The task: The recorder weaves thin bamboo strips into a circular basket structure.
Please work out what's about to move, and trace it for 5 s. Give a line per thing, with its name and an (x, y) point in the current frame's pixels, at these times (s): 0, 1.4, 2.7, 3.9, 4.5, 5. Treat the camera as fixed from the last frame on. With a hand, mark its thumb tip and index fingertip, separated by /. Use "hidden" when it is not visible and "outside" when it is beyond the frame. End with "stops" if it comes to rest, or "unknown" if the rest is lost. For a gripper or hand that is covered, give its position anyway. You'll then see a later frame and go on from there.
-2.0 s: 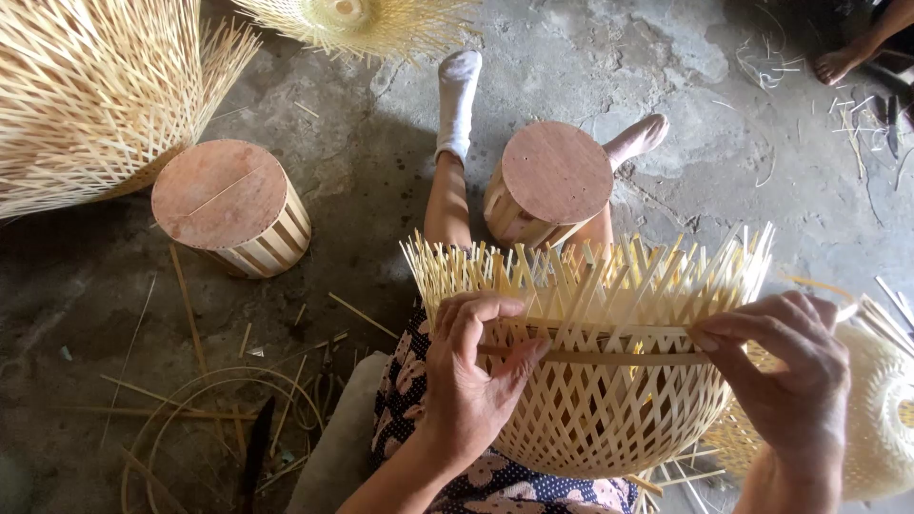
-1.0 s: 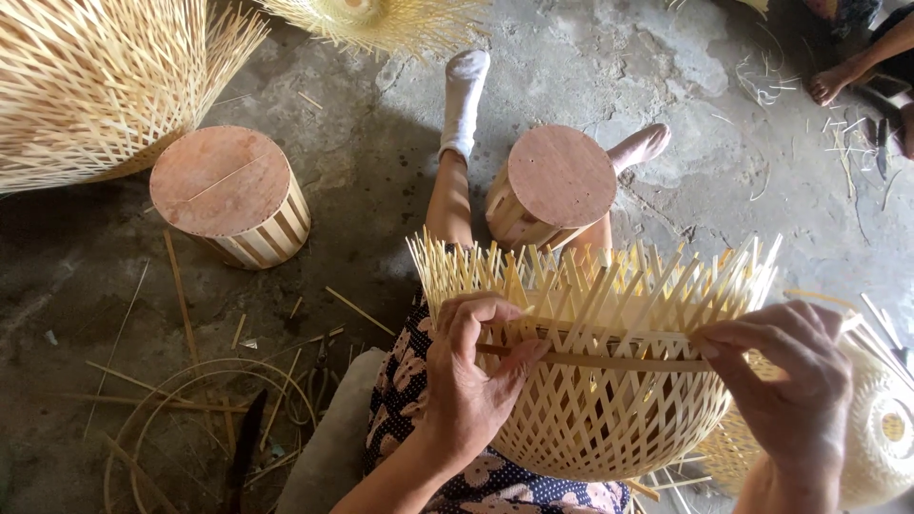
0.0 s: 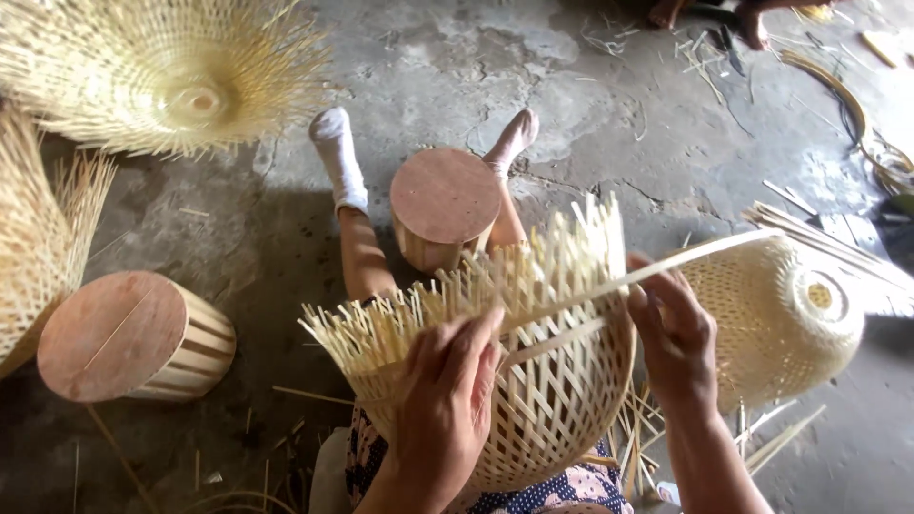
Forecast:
open-weave bamboo basket with rim band: (500, 357) (517, 377) (522, 371) (526, 352) stops
long thin bamboo weaving strip: (636, 274) (733, 304) (724, 314) (648, 273) (757, 235) (759, 259)
left hand: (502, 351)/(490, 313) (534, 351)/(507, 348) (524, 345)/(500, 338) (498, 333)/(490, 314) (490, 338)/(484, 318) (492, 340)/(485, 321)
right hand: (632, 293)/(622, 279) (526, 310)/(550, 276) (517, 304)/(532, 276) (585, 285)/(588, 260) (551, 291)/(559, 264) (634, 284)/(630, 281)

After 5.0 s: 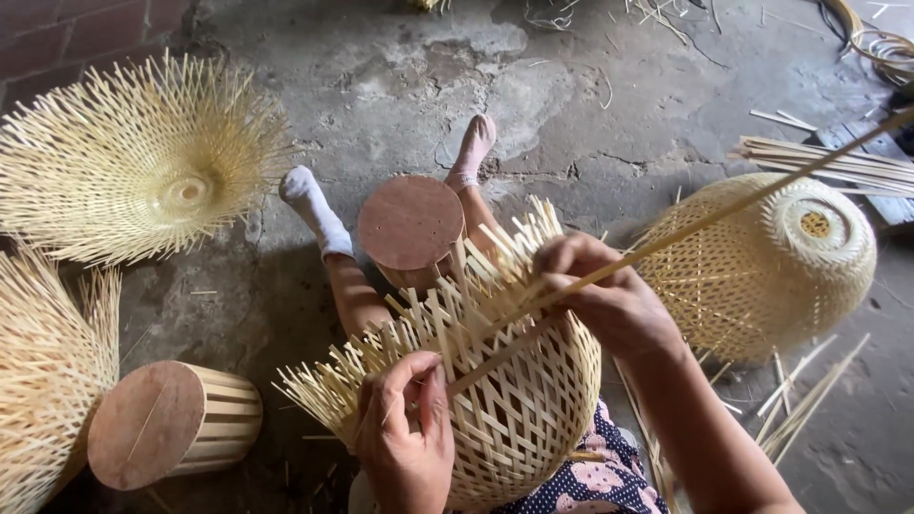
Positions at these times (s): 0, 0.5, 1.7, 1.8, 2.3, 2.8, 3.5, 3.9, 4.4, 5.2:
open-weave bamboo basket with rim band: (471, 378) (478, 373) (464, 377) (467, 378) (466, 380) (451, 393) (466, 391) stops
long thin bamboo weaving strip: (671, 238) (563, 272) (534, 271) (584, 251) (581, 252) (569, 253) (573, 267) (572, 257) (570, 269) (576, 265)
left hand: (438, 372)/(423, 357) (437, 371)/(422, 357) (444, 371)/(427, 361) (443, 370)/(430, 363) (447, 368)/(428, 359) (444, 366)/(425, 364) (457, 369)/(441, 364) (454, 367)/(450, 369) (465, 378)/(454, 389) (456, 381)/(418, 379)
right hand: (557, 289)/(556, 285) (548, 281)/(551, 267) (483, 313)/(477, 286) (472, 317)/(473, 292) (467, 326)/(466, 299) (459, 334)/(453, 304) (463, 335)/(464, 312) (449, 331)/(452, 308) (450, 343)/(455, 326) (442, 356)/(423, 331)

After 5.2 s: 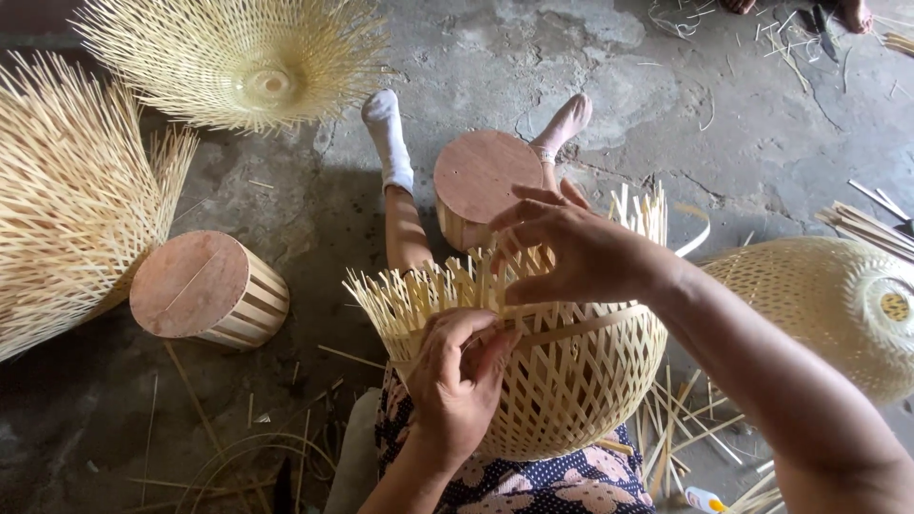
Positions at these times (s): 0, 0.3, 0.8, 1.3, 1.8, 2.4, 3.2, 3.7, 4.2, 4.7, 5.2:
open-weave bamboo basket with rim band: (526, 343) (520, 345) (511, 345) (512, 351) (508, 351) (508, 349) (502, 347) (517, 346) (503, 346) (495, 350) (508, 345)
long thin bamboo weaving strip: (681, 253) (682, 252) (659, 248) (653, 249) (642, 256) (645, 256) (631, 262) (644, 267) (627, 268) (611, 277) (631, 267)
left hand: (515, 333)/(485, 318) (515, 333)/(484, 314) (500, 321)/(459, 299) (494, 313)/(478, 280) (481, 310)/(470, 297) (471, 316)/(460, 303) (481, 320)/(443, 276) (477, 343)/(446, 326) (477, 346)/(424, 312) (445, 327)/(432, 293) (449, 327)/(443, 323)
right hand: (509, 305)/(493, 276) (509, 313)/(508, 290) (500, 290)/(502, 277) (496, 305)/(498, 292) (487, 316)/(492, 295) (479, 303)/(480, 282) (458, 331)/(463, 303) (477, 302)/(480, 275) (460, 308)/(468, 294) (444, 309)/(444, 286) (453, 311)/(460, 291)

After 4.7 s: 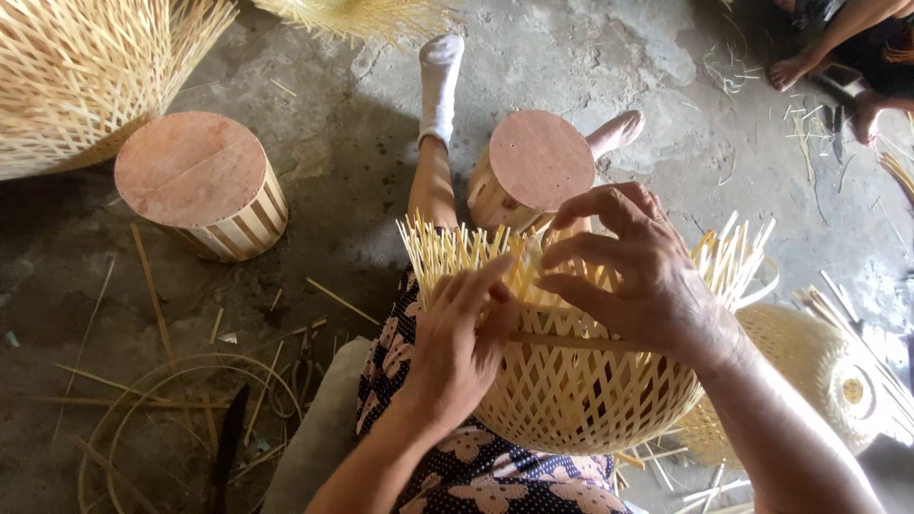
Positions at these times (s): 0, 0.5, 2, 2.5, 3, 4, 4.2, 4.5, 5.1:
open-weave bamboo basket with rim band: (578, 343) (583, 341) (556, 326) (575, 314) (570, 311) (624, 325) stops
long thin bamboo weaving strip: (743, 303) (752, 298) (735, 319) (777, 259) (735, 244) (755, 317) (767, 322) (836, 339) (782, 338)
left hand: (513, 305)/(515, 267) (523, 306)/(521, 301) (386, 399)/(381, 373) (391, 370)/(383, 348) (418, 261)/(405, 244) (618, 297)/(628, 280) (623, 298)/(635, 279) (629, 296)/(635, 283) (636, 301)/(627, 288)
right hand: (543, 286)/(549, 263) (531, 291)/(539, 273) (661, 331)/(652, 316) (744, 322)/(736, 298) (740, 328)/(734, 307) (660, 281)/(690, 248) (650, 282)/(678, 263) (642, 283)/(668, 264) (632, 280)/(652, 256)

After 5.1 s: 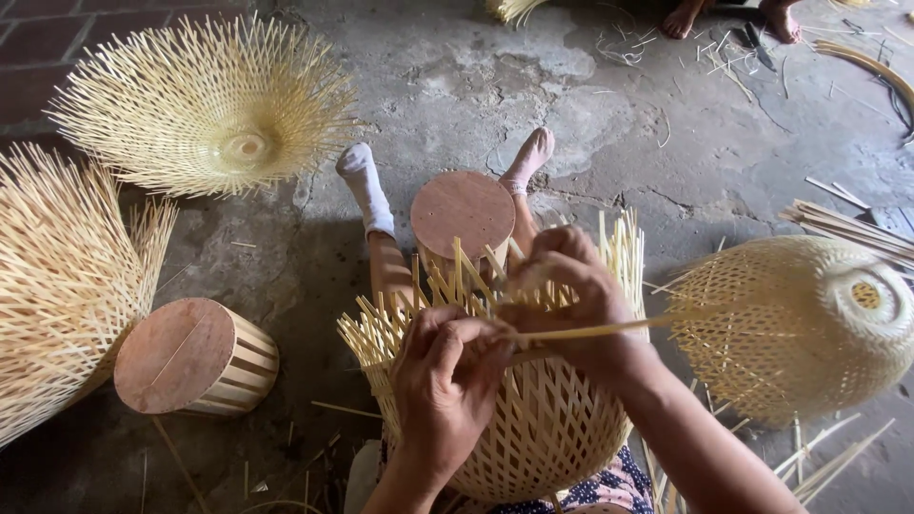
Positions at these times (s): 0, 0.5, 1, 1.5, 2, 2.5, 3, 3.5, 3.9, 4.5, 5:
open-weave bamboo basket with rim band: (507, 371) (510, 359) (524, 340) (518, 351) (515, 353) (513, 348) (522, 340) (523, 350) (524, 346) (521, 347) (529, 346)
long thin bamboo weaving strip: (643, 323) (627, 256) (627, 278) (735, 249) (718, 279) (701, 262) (634, 275) (691, 252) (698, 249) (732, 232) (719, 248)
left hand: (507, 339)/(490, 333) (495, 343)/(477, 304) (488, 340)/(470, 304) (488, 336)/(474, 308) (489, 338)/(475, 315) (490, 339)/(477, 314) (491, 342)/(499, 308) stops
right hand: (503, 319)/(511, 290) (587, 310)/(592, 270) (590, 291)/(613, 284) (577, 283)/(579, 264) (549, 295)/(562, 275) (636, 327)/(632, 315) (601, 279)/(614, 271) (592, 279)/(593, 261) (571, 283)/(575, 255) (558, 278)/(581, 281) (576, 274)/(579, 253)

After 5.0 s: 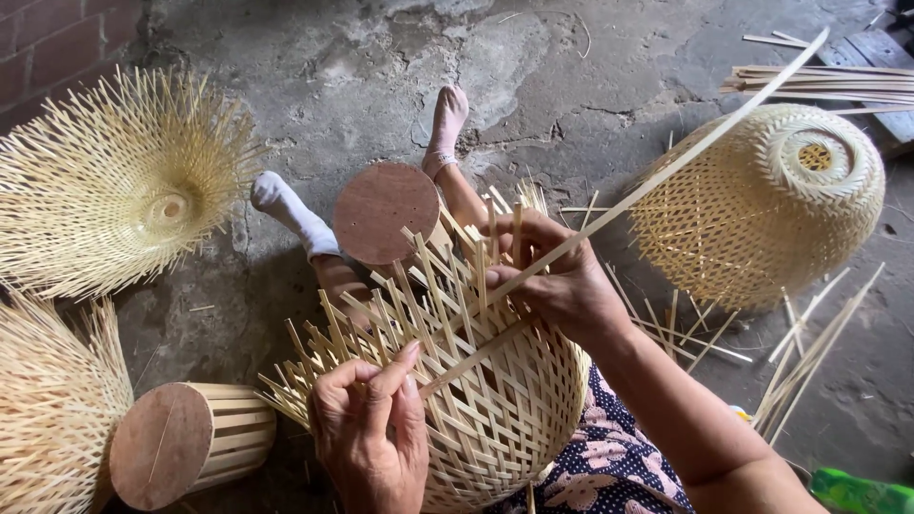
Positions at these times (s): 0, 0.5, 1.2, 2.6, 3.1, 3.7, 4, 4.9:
open-weave bamboo basket with rim band: (457, 371) (453, 369) (455, 359) (444, 380) (440, 378) (432, 387) (439, 387) (423, 400)
long thin bamboo weaving strip: (628, 203) (549, 238) (536, 248) (520, 266) (509, 265) (497, 284) (518, 280) (481, 307)
left hand: (413, 379)/(410, 350) (408, 377)/(404, 347) (410, 376)/(397, 344) (415, 376)/(400, 344) (415, 376)/(399, 344) (423, 372)/(393, 345) (424, 373)/(388, 345) (433, 374)/(375, 347)
right hand: (488, 276)/(487, 251) (554, 260)/(551, 231) (509, 272)/(505, 252) (468, 305)/(468, 286) (460, 308)/(460, 288) (430, 327)/(431, 306) (422, 325)/(424, 304) (415, 352)/(405, 331)

